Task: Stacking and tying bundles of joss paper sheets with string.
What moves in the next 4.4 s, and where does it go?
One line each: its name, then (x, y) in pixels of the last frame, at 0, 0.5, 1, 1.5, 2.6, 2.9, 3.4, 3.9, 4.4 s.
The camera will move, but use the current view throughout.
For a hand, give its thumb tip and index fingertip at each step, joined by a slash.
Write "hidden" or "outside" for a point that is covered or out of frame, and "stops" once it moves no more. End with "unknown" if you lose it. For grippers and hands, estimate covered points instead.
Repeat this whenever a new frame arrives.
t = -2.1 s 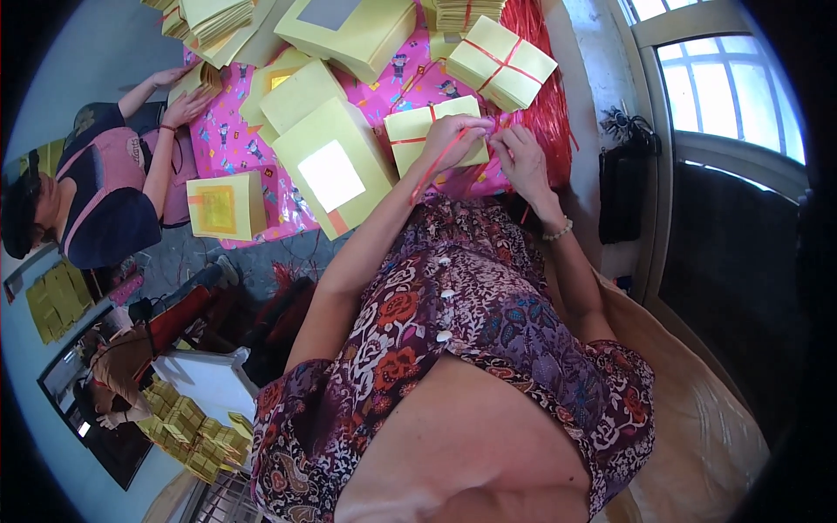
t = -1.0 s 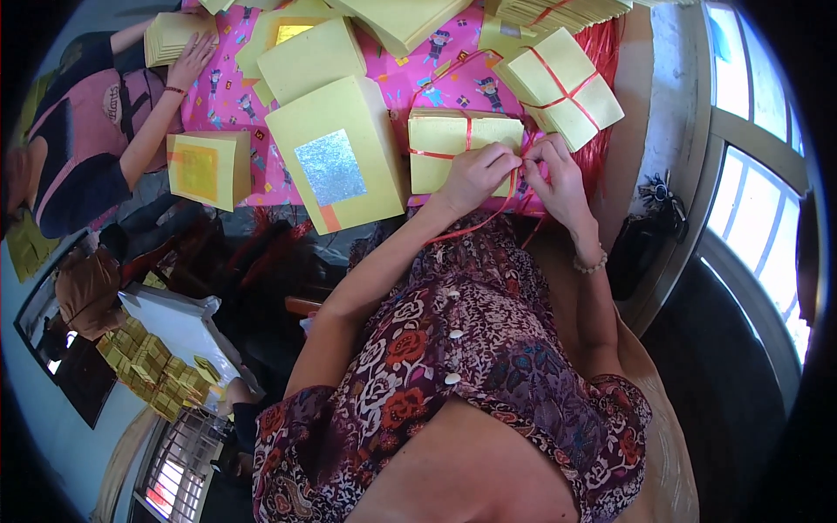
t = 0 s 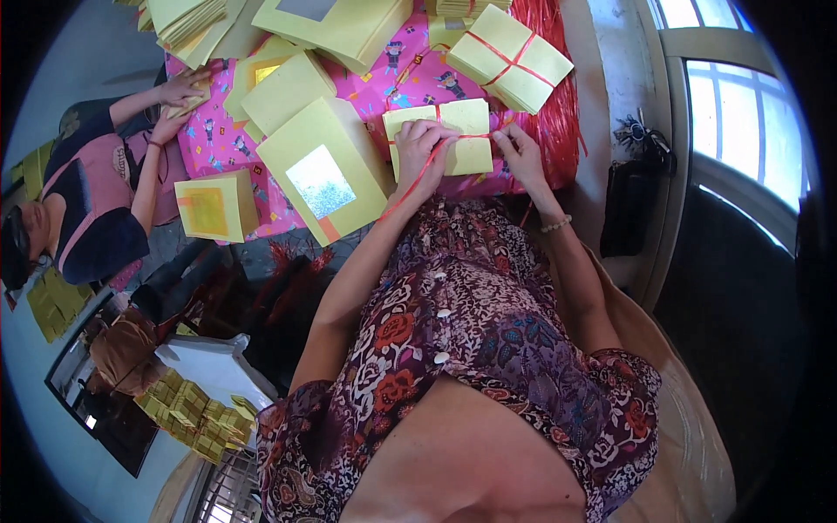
red plastic string: (476, 136) (480, 129) (479, 118) (487, 124) (484, 124) (484, 125) (477, 136) (471, 139) (442, 148)
left hand: (452, 140)/(455, 135) (471, 129)/(478, 132) (483, 123)/(480, 122) (483, 125)/(479, 124) (480, 130)/(484, 127) (478, 134)/(481, 130) (460, 145)/(457, 142) (452, 154)/(454, 143) (422, 149)/(387, 132)
right hand: (495, 136)/(500, 141) (492, 128)/(497, 135) (486, 132)/(492, 127) (496, 128)/(499, 125) (492, 127)/(485, 117) (491, 132)/(497, 123) (498, 139)/(504, 133) (498, 135)/(505, 129) (471, 145)/(476, 131)

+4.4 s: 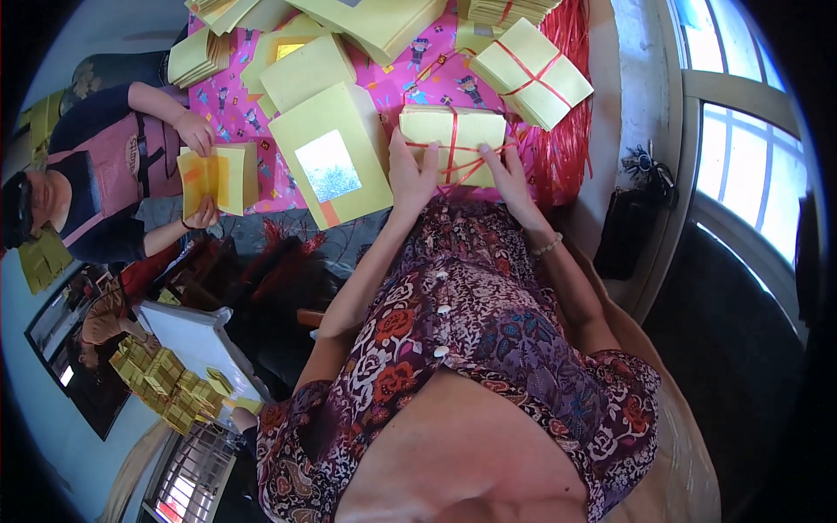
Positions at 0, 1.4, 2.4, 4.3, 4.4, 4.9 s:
red plastic string: (454, 148) (454, 133) stops
left hand: (435, 146)/(402, 124) (424, 180)/(410, 164) (426, 179)/(422, 176) (442, 174)/(443, 170) stops
right hand: (482, 148)/(489, 136) (507, 168)/(510, 153) (500, 166)/(505, 158) (509, 165)/(514, 159) stops

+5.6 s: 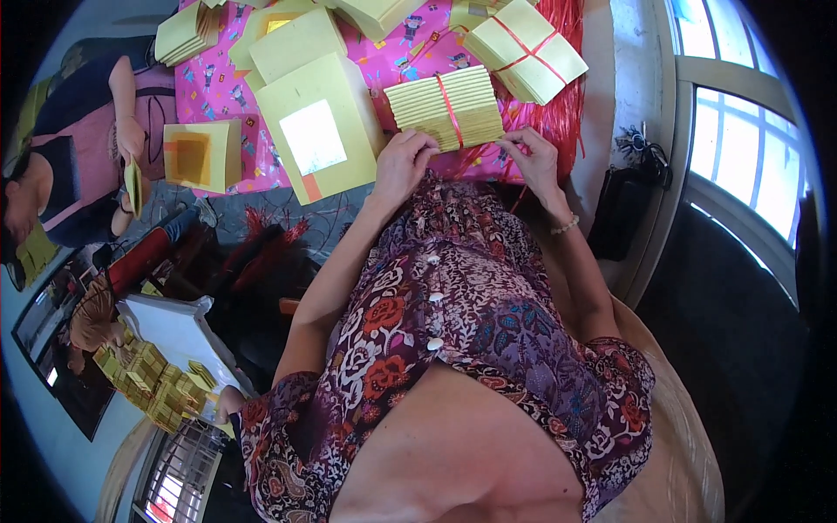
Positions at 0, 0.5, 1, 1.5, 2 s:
left hand: (433, 154)/(433, 148) (435, 154)/(433, 137) (440, 149)/(435, 135) (412, 106)/(381, 87) (406, 84)/(394, 77)
right hand: (503, 143)/(507, 138) (479, 128)/(488, 123) (452, 127)/(462, 129) (498, 91)/(502, 72) (489, 75)/(481, 68)

